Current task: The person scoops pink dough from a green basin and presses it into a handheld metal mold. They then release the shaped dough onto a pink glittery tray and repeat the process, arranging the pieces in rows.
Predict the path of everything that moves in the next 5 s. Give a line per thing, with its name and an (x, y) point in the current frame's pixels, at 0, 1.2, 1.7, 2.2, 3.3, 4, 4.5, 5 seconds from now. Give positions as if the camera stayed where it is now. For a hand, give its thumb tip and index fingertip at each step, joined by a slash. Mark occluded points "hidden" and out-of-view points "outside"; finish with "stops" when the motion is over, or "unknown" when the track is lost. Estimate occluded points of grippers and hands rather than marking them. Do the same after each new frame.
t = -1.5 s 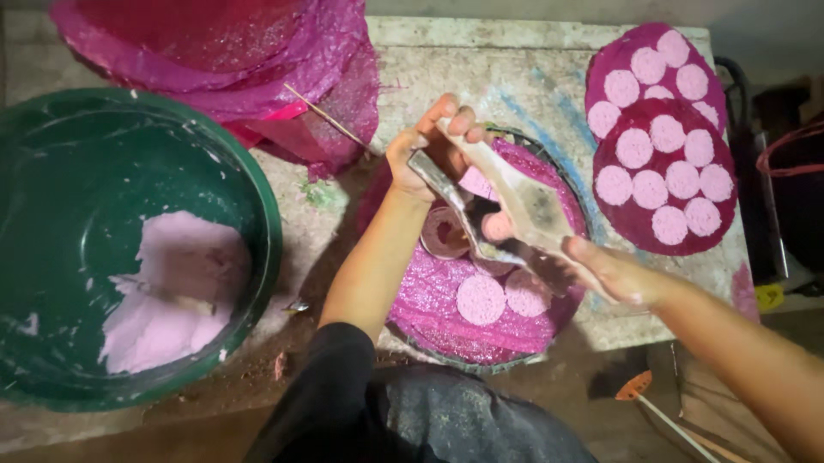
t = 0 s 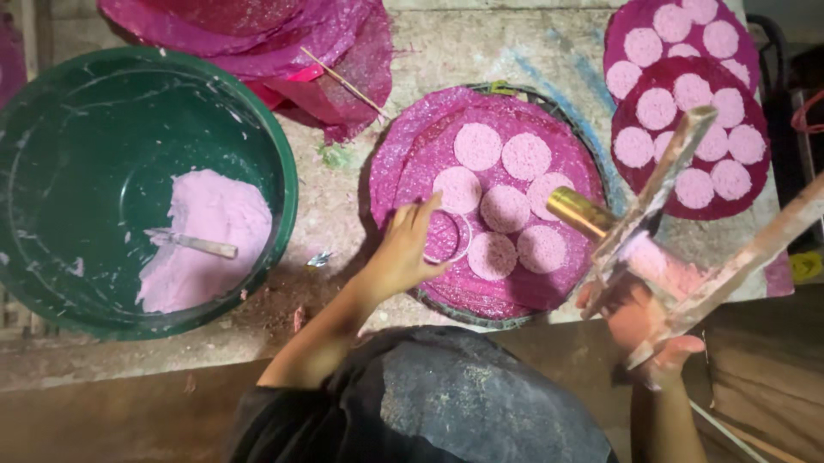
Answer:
wooden dough press with brass nozzle: (654, 264) (468, 219) (456, 205) (469, 202) (653, 285) (647, 289) (655, 285) (613, 214)
small white ring mold: (444, 235) (438, 241) (438, 241) (438, 241) (444, 238) (439, 240) (437, 240) (396, 232)
left hand: (450, 264)/(437, 192) (350, 161)/(374, 154) (346, 128)/(374, 131) (371, 129)/(390, 132) (465, 250)/(459, 221) (449, 234)/(448, 230) (445, 272)/(433, 202) (410, 260)/(370, 197)
right hand: (702, 350)/(613, 265) (515, 232)/(508, 272) (502, 227)/(501, 253) (513, 222)/(514, 253) (659, 358)/(629, 275) (653, 365)/(622, 282) (655, 361)/(632, 279) (613, 286)/(574, 240)

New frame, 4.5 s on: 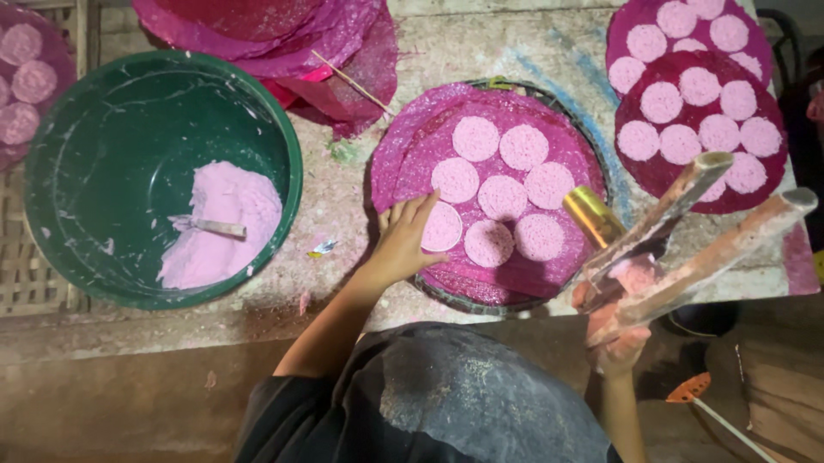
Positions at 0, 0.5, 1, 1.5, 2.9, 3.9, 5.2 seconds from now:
wooden dough press with brass nozzle: (650, 266) (608, 198) (328, 59) (320, 83) (320, 83) (322, 82) (469, 195)
small white ring mold: (438, 226) (395, 214) (341, 279) (439, 219) stops
magenta mesh sheet with dough discs: (498, 195) (498, 195) (498, 195) (492, 198) (748, 207) (715, 211) (715, 211)
left hand: (447, 260)/(435, 191) (411, 244)/(372, 183) (357, 300)/(327, 245) (370, 229)/(369, 203) (709, 129)/(723, 116) (327, 266)/(311, 251) (373, 137)/(392, 144)
right hand: (647, 340)/(629, 263) (607, 267)/(572, 226) (302, 105)/(349, 88) (526, 130)/(537, 113) outside (285, 128)/(340, 67) (514, 195)/(521, 238)

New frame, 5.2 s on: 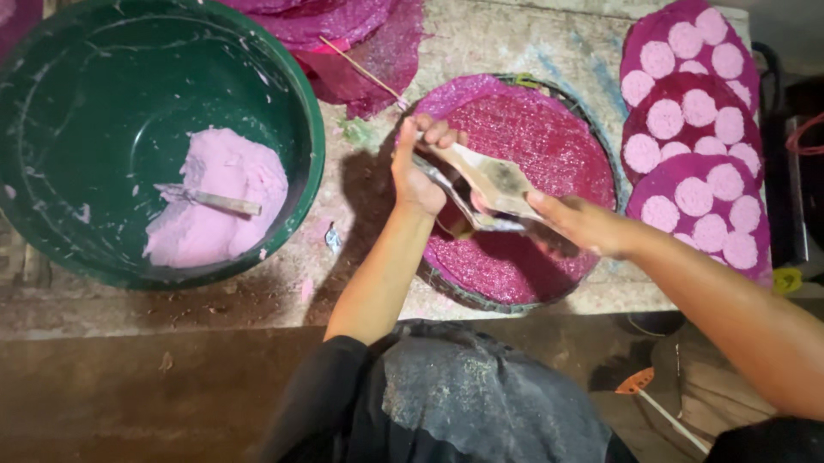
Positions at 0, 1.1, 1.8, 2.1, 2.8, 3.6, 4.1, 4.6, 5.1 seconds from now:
wooden dough press with brass nozzle: (489, 190) (467, 190) (466, 166) (550, 160) (508, 247) (226, 360) (87, 180) (71, 192) (59, 186)
small white ring mold: (456, 213) (456, 213) (456, 213) (455, 208) (467, 144) stops
wooden-handled dough knife: (215, 201) (215, 201) (215, 201) (215, 201) (215, 201) (215, 201) (179, 180) (238, 136) (232, 200)
left hand: (404, 121)/(422, 130) (397, 119)/(405, 136) (393, 94)/(405, 106) (436, 208)/(440, 163) (507, 298)/(556, 221) (173, 356)/(185, 337) (127, 222)/(109, 205) (96, 190)/(27, 179) (86, 188)/(18, 174)
right hand: (536, 195)/(533, 238) (503, 200)/(509, 220) (507, 188)/(510, 195) (578, 218)/(546, 212) (556, 303)/(570, 275) (289, 364)/(309, 323) (200, 190)/(186, 152) (248, 133)/(258, 132) (237, 207)/(231, 205)

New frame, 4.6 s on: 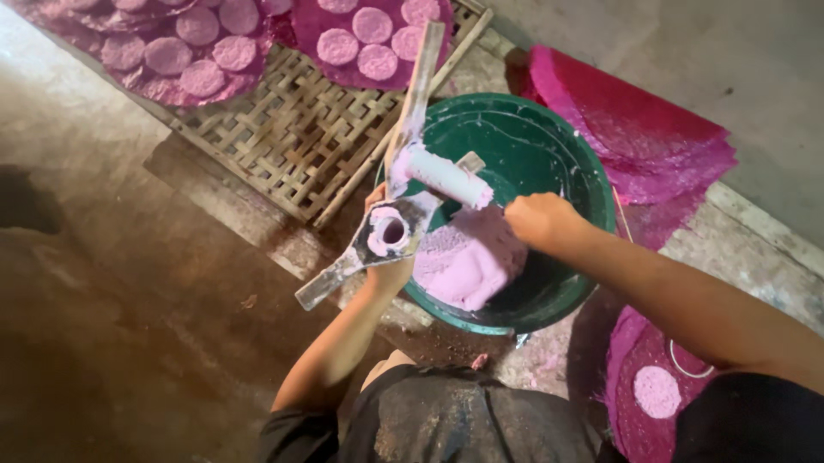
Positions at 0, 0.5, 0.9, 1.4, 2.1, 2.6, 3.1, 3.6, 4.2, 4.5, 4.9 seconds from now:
wooden dough press with brass nozzle: (402, 203) (400, 197) (447, 219) (465, 241) (457, 178) (482, 227) (450, 230) (446, 230) (421, 187) (425, 166) (398, 131)
wooden-handled dough knife: (502, 219) (477, 267) (536, 256) (512, 278) (512, 231) (526, 241) (508, 275) (514, 272) (496, 230) (480, 254) (465, 246)
left hand: (425, 216)/(399, 187) (424, 213)/(400, 182) (455, 246)/(452, 197) (470, 254)/(471, 240) (469, 213)/(463, 171) (475, 231)/(484, 185) (463, 259)/(465, 224) (463, 260)/(461, 215) (440, 203)/(437, 185) (436, 203)/(418, 145) (398, 150)/(368, 109)
right hand: (515, 223)/(519, 225) (483, 277)/(473, 270) (578, 278)/(555, 264) (555, 308)/(537, 290) (526, 261)/(527, 235) (540, 262)/(537, 260) (578, 312)/(571, 293) (589, 318)/(578, 301) (544, 277)/(535, 239) (512, 271)/(502, 244) (492, 271)/(485, 244)

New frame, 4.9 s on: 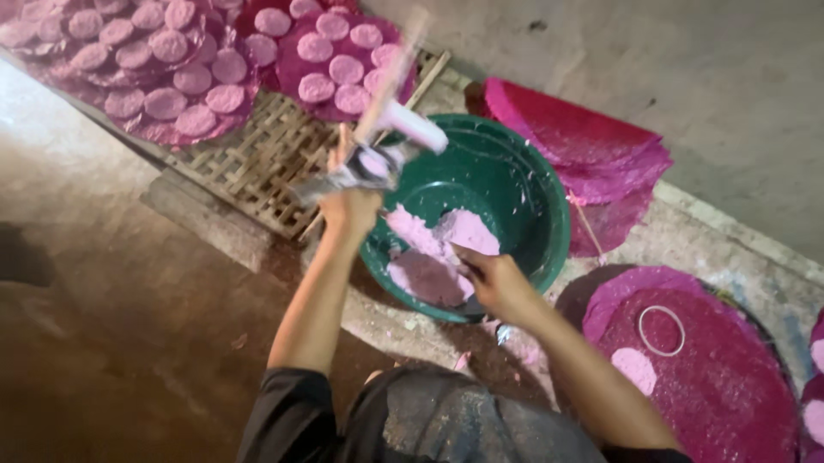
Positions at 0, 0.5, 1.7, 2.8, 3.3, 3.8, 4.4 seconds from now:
wooden dough press with brass nozzle: (371, 148) (601, 314) outside (708, 451) (714, 401) (684, 394) (674, 374)
wooden-handled dough knife: (440, 251) (432, 276) stops
round tray lined with glittery pink mesh: (689, 376) (689, 376) (665, 390) (697, 390) stops
left hand: (371, 164)/(343, 130) (529, 344)/(548, 317) (639, 325)/(629, 276) (680, 347)/(704, 342) (653, 294)/(666, 298) (622, 284)/(641, 295) (631, 264)/(649, 282)
right hand: (466, 270)/(458, 246) (705, 300)/(656, 210) outside outside (770, 456)/outside (727, 438)/outside (706, 422)/(675, 452)

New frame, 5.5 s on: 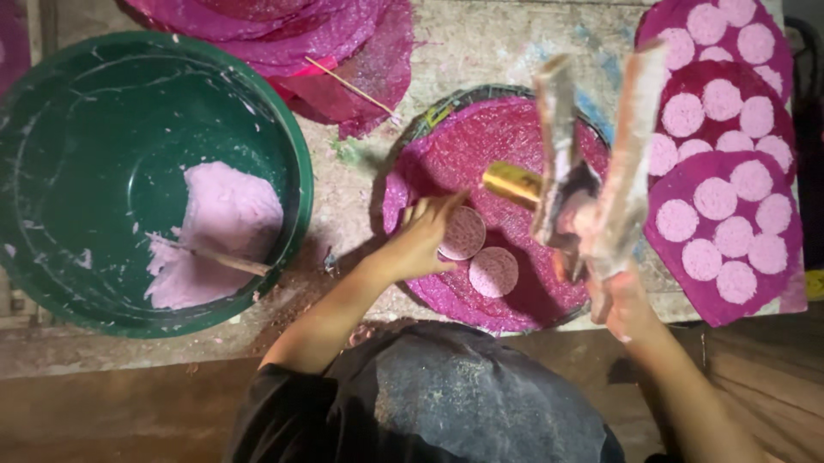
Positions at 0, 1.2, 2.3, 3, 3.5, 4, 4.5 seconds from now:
wooden dough press with brass nozzle: (586, 206) (465, 161) (476, 137) (531, 134) (646, 202) (708, 231) (552, 311)
small white ring mold: (460, 233) (458, 178) (458, 178) (461, 175) (462, 176) (492, 144) (525, 177)
left hand: (458, 268)/(461, 184) (351, 79)/(384, 101) (381, 64)/(404, 85) (440, 159)/(447, 133) (452, 189)/(433, 143) (498, 161)/(450, 89) (551, 374)/(594, 314)
right hand: (590, 250)/(564, 229) (505, 171)/(512, 207) (520, 150)/(529, 173) (571, 173)/(539, 181) (669, 256)/(609, 250) (719, 285)/(658, 265) (601, 340)/(617, 292)

